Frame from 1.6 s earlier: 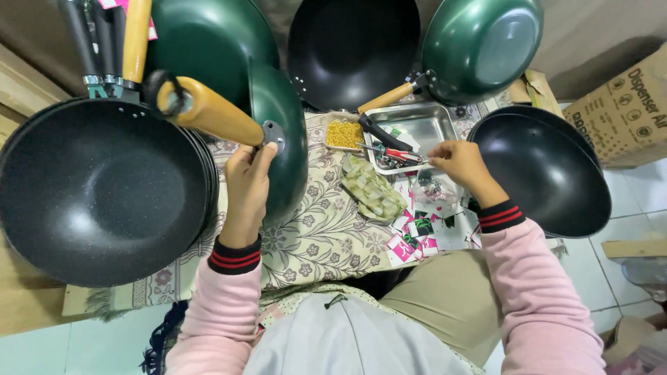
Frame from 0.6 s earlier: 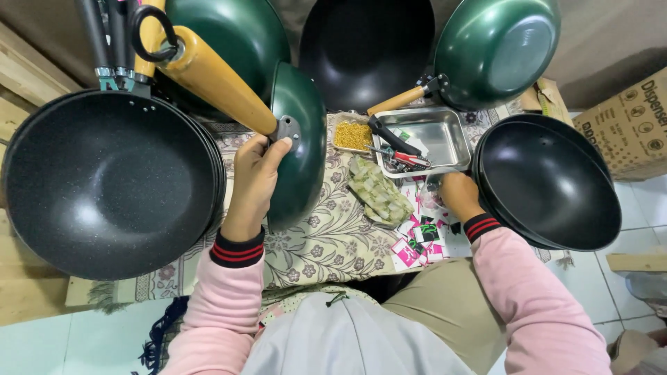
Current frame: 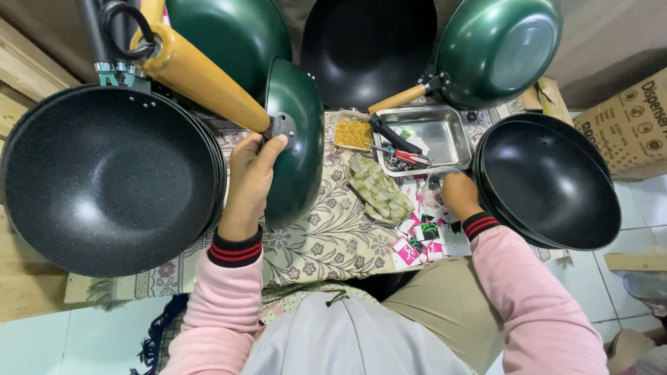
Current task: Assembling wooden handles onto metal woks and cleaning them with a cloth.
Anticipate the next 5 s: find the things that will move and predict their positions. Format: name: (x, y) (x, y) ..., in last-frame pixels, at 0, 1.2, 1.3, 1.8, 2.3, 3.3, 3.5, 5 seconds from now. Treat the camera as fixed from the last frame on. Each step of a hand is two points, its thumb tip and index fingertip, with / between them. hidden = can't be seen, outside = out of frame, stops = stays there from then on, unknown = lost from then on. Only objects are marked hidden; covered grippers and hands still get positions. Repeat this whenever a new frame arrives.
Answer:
green wok with wooden handle: (290, 140) (295, 146) (295, 147) (298, 149) stops
small metal screw: hidden (393, 151) (369, 147) (304, 152) stops
left hand: (286, 136)/(282, 145) (288, 146)/(287, 157) (292, 150)/(290, 161) (301, 160)/(301, 168) (303, 156)/(302, 166) stops
right hand: (449, 185)/(450, 189) (394, 153)/(400, 150) (368, 152)/(376, 149) (313, 153)/(304, 149) (306, 149)/(307, 152) (311, 150)/(309, 144) stops

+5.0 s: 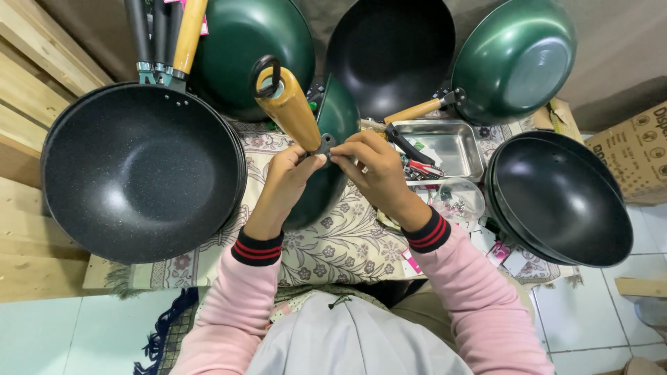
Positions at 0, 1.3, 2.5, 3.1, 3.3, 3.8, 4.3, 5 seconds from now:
green wok with wooden handle: (324, 150) (328, 152) (328, 152) (328, 153) (327, 153) (330, 155) (330, 156) (329, 163)
left hand: (328, 156)/(324, 165) (332, 159)/(327, 170) (331, 160)/(325, 172) (332, 164)/(325, 174) (332, 165)/(327, 174) (333, 169)/(333, 173) (330, 169)/(331, 173) (335, 161)/(334, 167)
right hand: (335, 153)/(332, 149) (335, 160)/(336, 155) (336, 158)/(334, 155) (336, 159)/(335, 156) (335, 161)/(337, 159) (343, 160)/(336, 161) (339, 163)/(338, 159) (320, 156)/(320, 123)

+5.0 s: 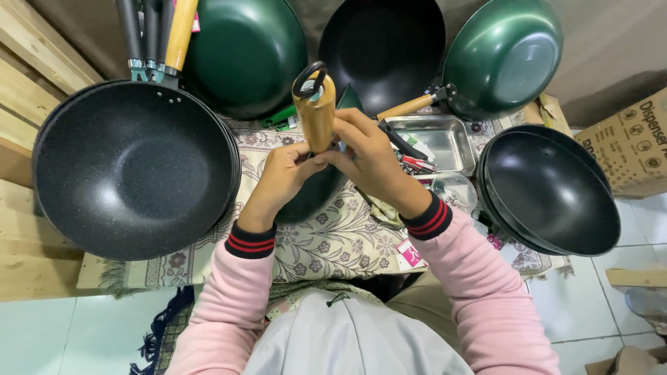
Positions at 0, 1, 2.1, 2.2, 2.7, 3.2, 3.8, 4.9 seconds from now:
left hand: (329, 156)/(328, 162) (318, 165)/(329, 151) (320, 159)/(314, 159) (319, 159)/(313, 163) (320, 156)/(312, 167) (315, 158)/(306, 170) (318, 157)/(305, 174) (321, 163)/(312, 173)
right hand: (313, 151)/(314, 118) (325, 157)/(331, 132) (390, 139)/(392, 121) (417, 147)/(415, 132) (445, 200)/(442, 196) (449, 194)/(452, 195) (440, 199)/(441, 198) (439, 200)/(453, 199)

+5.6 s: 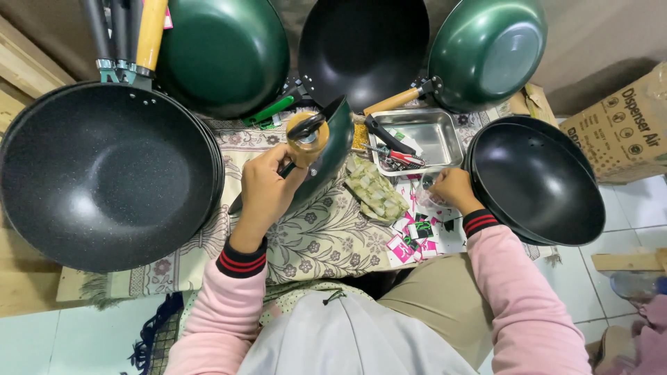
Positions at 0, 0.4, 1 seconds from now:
green wok with wooden handle: (313, 156) (314, 157) (291, 160)
right hand: (435, 190)/(436, 190) (442, 180)/(437, 172) (338, 122)/(339, 110)

